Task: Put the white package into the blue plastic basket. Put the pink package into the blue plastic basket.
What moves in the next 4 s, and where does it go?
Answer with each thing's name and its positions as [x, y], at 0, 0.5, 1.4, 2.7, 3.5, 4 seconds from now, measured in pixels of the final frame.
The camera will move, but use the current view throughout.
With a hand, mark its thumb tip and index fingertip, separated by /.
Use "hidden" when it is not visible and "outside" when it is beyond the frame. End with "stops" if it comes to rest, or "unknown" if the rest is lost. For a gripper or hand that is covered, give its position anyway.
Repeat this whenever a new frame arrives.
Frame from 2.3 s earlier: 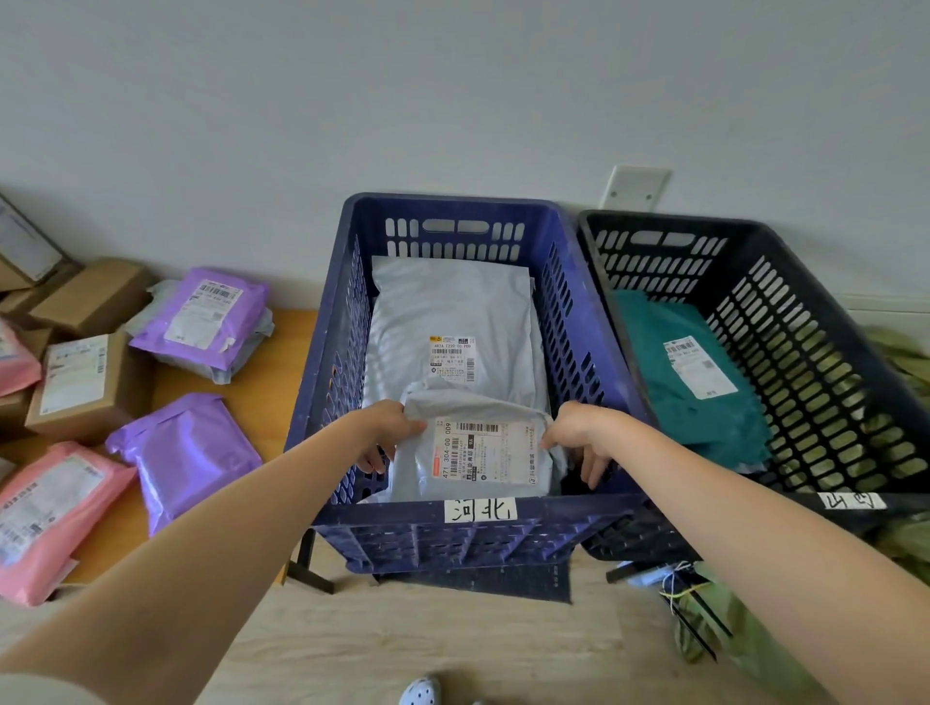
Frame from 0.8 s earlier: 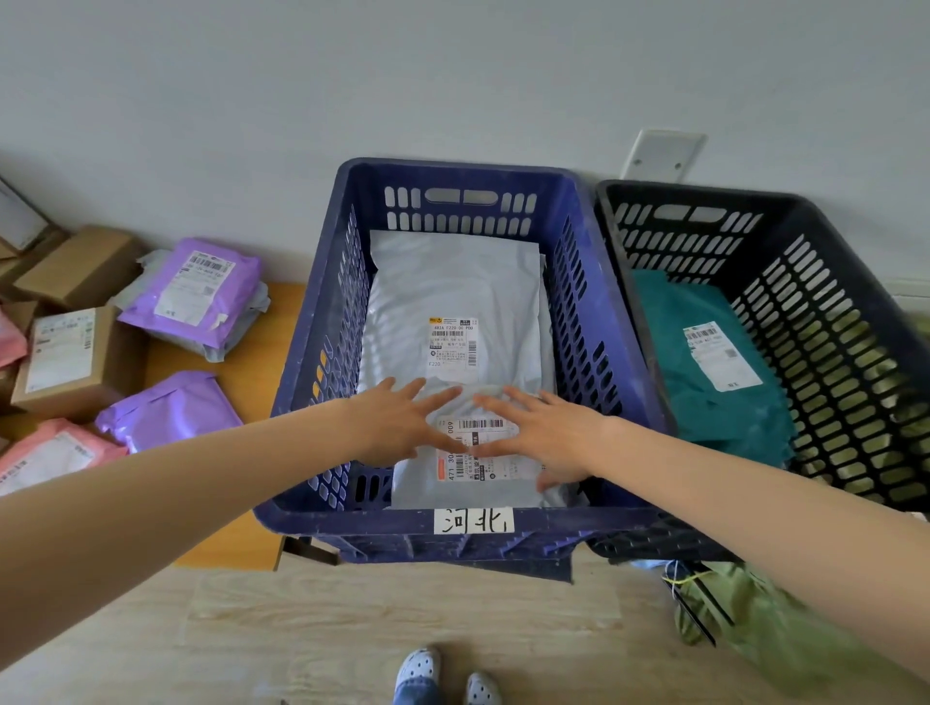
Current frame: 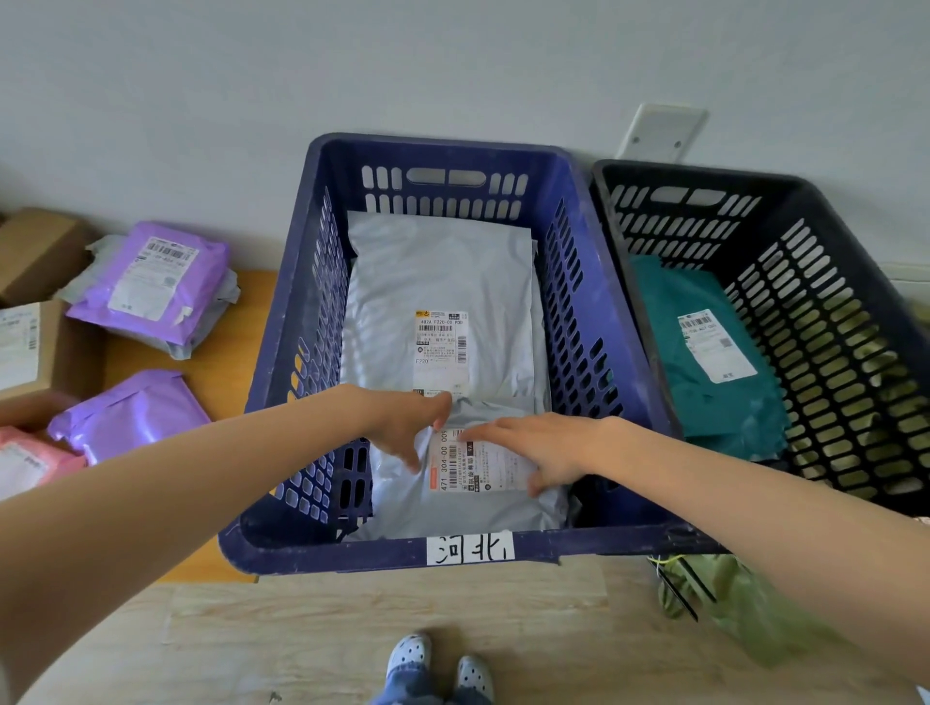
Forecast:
white plastic mailer package: [465, 470] [473, 448] stops
pink mailer package: [26, 462] [26, 462] [26, 462] [66, 474] [119, 492] [114, 497]
left hand: [417, 466]/[437, 424] [393, 476]/[448, 470] [342, 416]/[377, 372] outside outside outside
right hand: [531, 488]/[456, 427] [564, 490]/[480, 463] [448, 455]/[396, 394] outside [25, 492]/[26, 449] [22, 471]/[38, 434]

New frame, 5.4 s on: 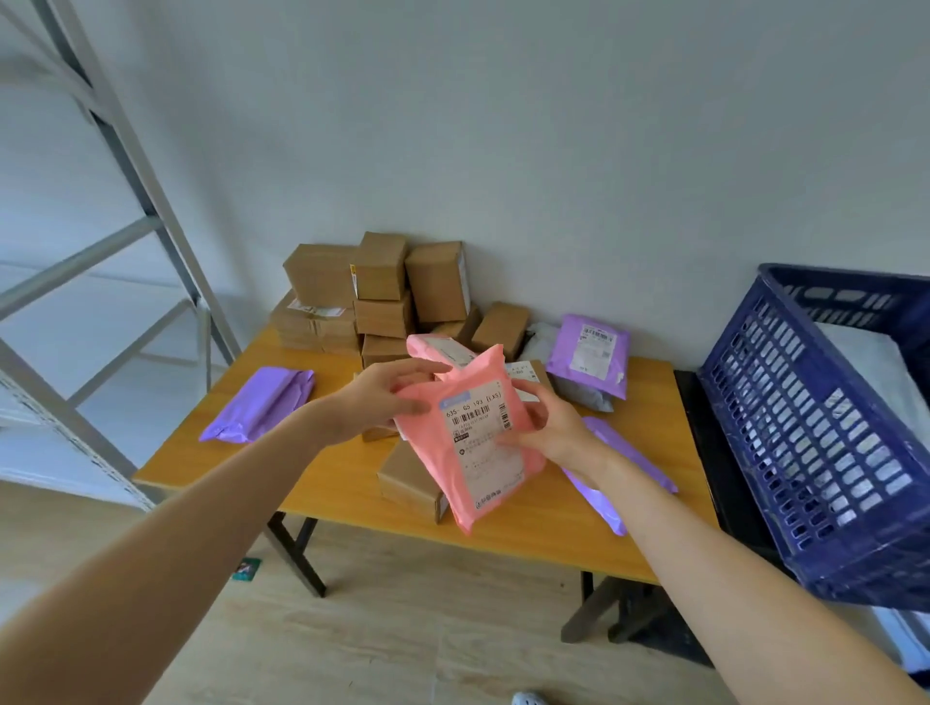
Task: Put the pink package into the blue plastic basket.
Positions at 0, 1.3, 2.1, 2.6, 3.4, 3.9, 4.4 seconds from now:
pink mailer package: [472, 433] [561, 437] outside outside outside outside [906, 429]
left hand: [424, 409]/[449, 372] [536, 440]/[527, 392] [929, 559]/[871, 488] outside outside [921, 411]/[905, 399] [887, 430]/[832, 395]
right hand: [492, 441]/[505, 384] [601, 461]/[626, 418] outside outside outside outside outside

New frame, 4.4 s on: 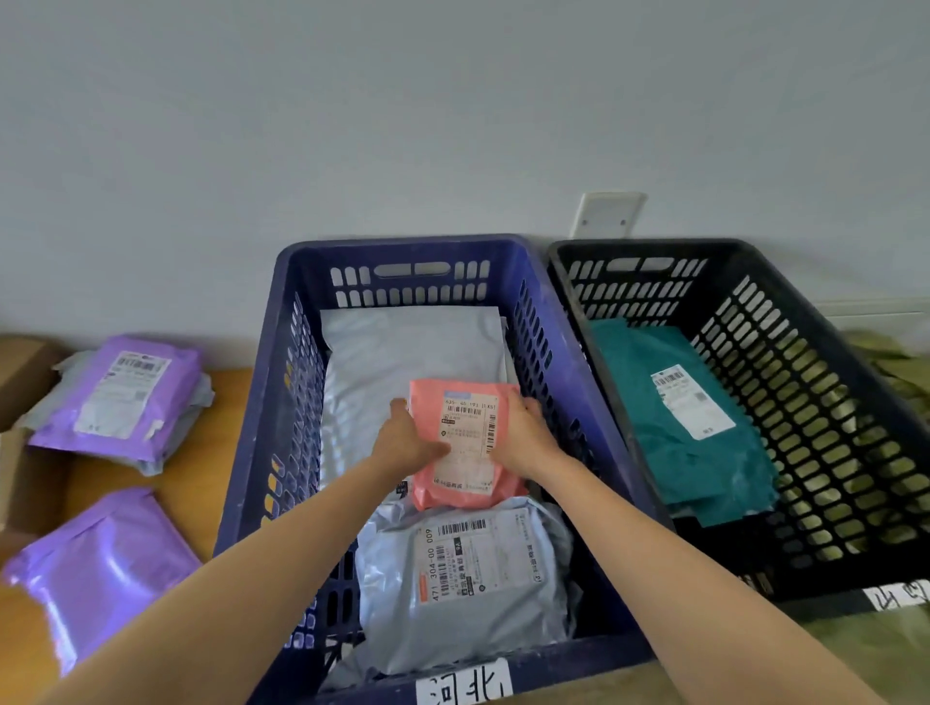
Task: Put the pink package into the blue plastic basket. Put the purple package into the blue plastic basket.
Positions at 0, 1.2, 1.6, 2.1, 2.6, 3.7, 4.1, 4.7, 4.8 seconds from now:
purple mailer package: [102, 570] [102, 570] [102, 570] [102, 570] [102, 570] [113, 572] [114, 589] [18, 645] outside
left hand: [444, 451]/[408, 406] [448, 433]/[437, 393] [400, 336]/[393, 289] [125, 333]/[104, 270] outside [73, 598]/[71, 587] [90, 621]/[77, 626] outside outside
right hand: [499, 445]/[505, 384] [460, 427]/[478, 385] [422, 345]/[437, 307] [210, 333]/[242, 285] [33, 493]/[82, 439] [148, 578]/[191, 518] [146, 597]/[173, 553] [43, 682]/[86, 624] outside/[36, 644]

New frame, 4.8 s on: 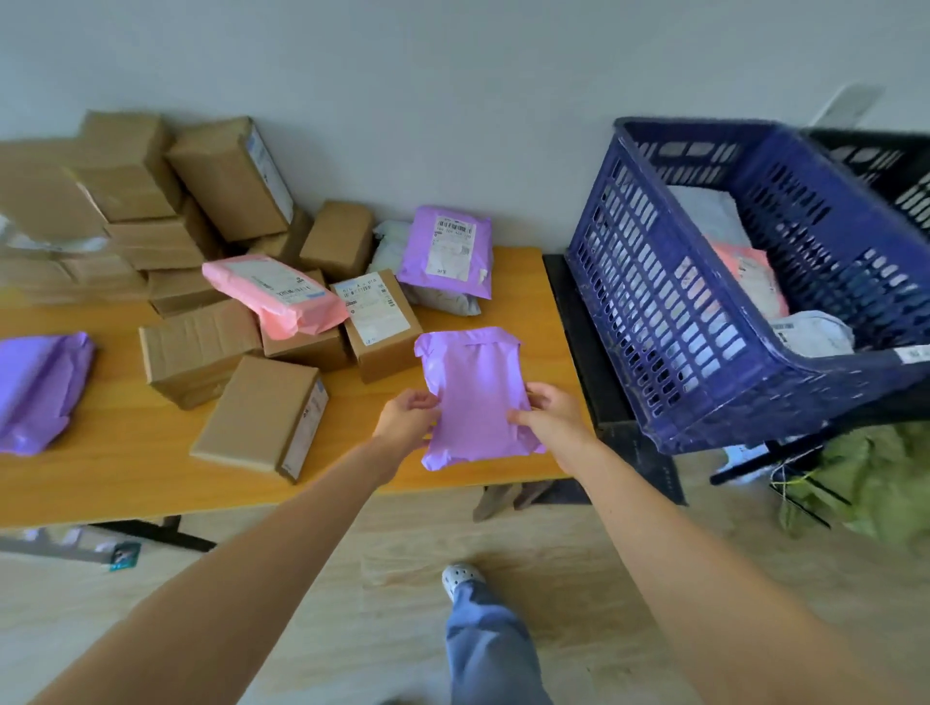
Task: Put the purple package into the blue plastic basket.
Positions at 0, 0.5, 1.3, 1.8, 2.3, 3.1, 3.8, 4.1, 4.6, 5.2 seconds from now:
purple mailer package: [475, 394] [404, 401] [387, 431] [388, 434] [330, 499] [343, 466] [439, 430] [509, 525] [617, 610] [860, 630]
left hand: [434, 415]/[438, 402] [313, 437]/[366, 370] [315, 381]/[329, 391] [330, 446]/[348, 393] [338, 468]/[337, 437] [340, 407]/[225, 182] [357, 463]/[348, 386] [431, 540]/[407, 443] [555, 608]/[533, 494] [815, 611]/[765, 529]
right hand: [509, 417]/[514, 389] [444, 427]/[464, 389] [461, 448]/[468, 360] [461, 428]/[501, 326] [383, 460]/[385, 320] [386, 433]/[367, 376] [505, 453]/[536, 361] [578, 542]/[620, 474] [702, 699]/[741, 604] outside

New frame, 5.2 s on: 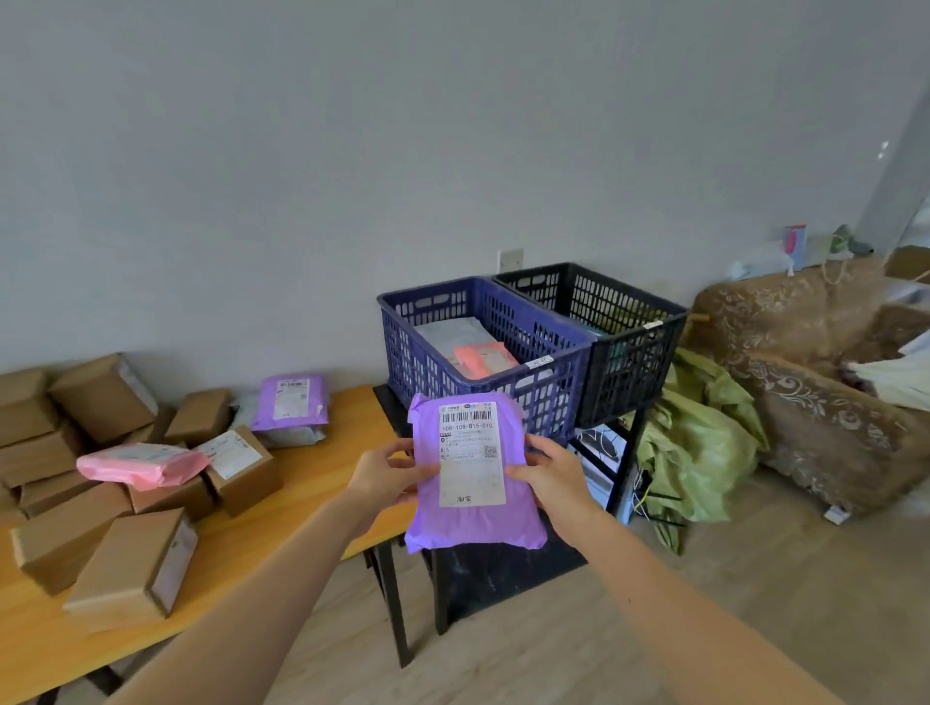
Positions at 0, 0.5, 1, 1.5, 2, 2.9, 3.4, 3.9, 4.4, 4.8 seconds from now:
purple mailer package: [472, 471] [579, 395] [557, 335] [504, 305] [477, 316] [470, 329] [468, 339] stops
left hand: [440, 465]/[423, 445] [549, 393]/[530, 381] [533, 333]/[516, 325] [487, 313]/[468, 298] [463, 326]/[448, 314] [464, 331]/[456, 326] [462, 348]/[450, 336] [461, 349]/[448, 340] [444, 324]/[427, 318] [413, 284]/[400, 277]
right hand: [506, 474]/[508, 442] [604, 395]/[604, 369] [580, 336]/[578, 315] [526, 307]/[521, 290] [489, 312]/[487, 304] [475, 330]/[474, 320] [470, 343]/[467, 332] [468, 342]/[468, 331] [461, 323]/[461, 315] [432, 297]/[434, 285]

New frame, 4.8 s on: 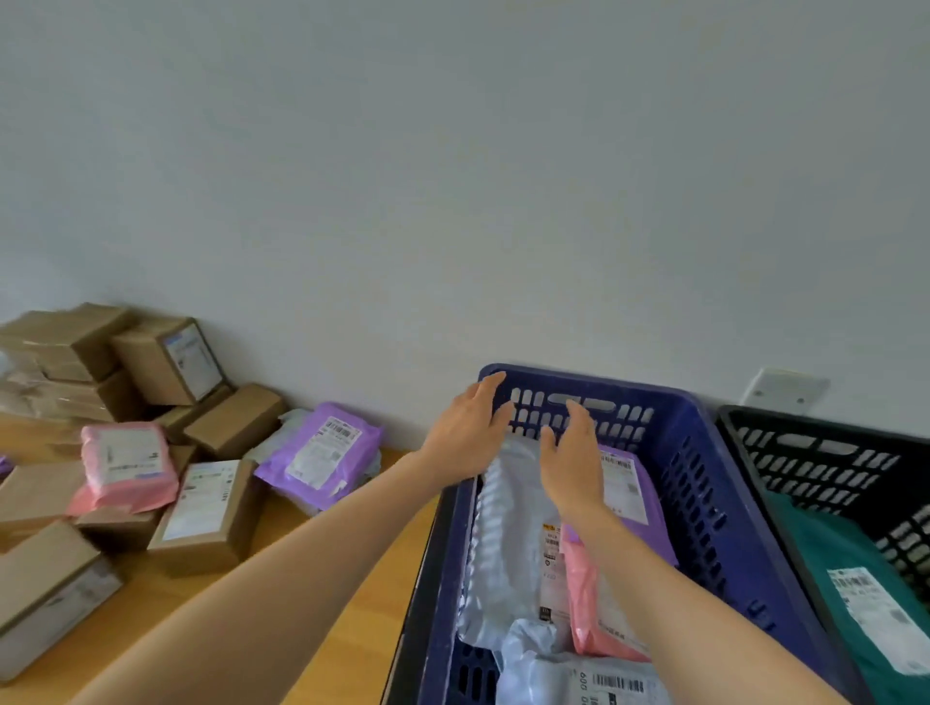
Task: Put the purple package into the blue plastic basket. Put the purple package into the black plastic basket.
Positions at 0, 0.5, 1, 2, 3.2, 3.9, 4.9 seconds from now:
purple mailer package: [321, 454] [321, 454] [321, 454] [329, 454] [203, 423] [32, 473] outside
left hand: [506, 399]/[499, 368] [278, 458]/[290, 416] [205, 501]/[221, 460] [308, 448]/[302, 426] [143, 424]/[168, 393] outside/[0, 411] outside
right hand: [547, 424]/[569, 398] [392, 468]/[415, 437] [323, 491]/[348, 464] [342, 467]/[365, 453] [228, 450]/[258, 413] [46, 523]/[118, 458] outside

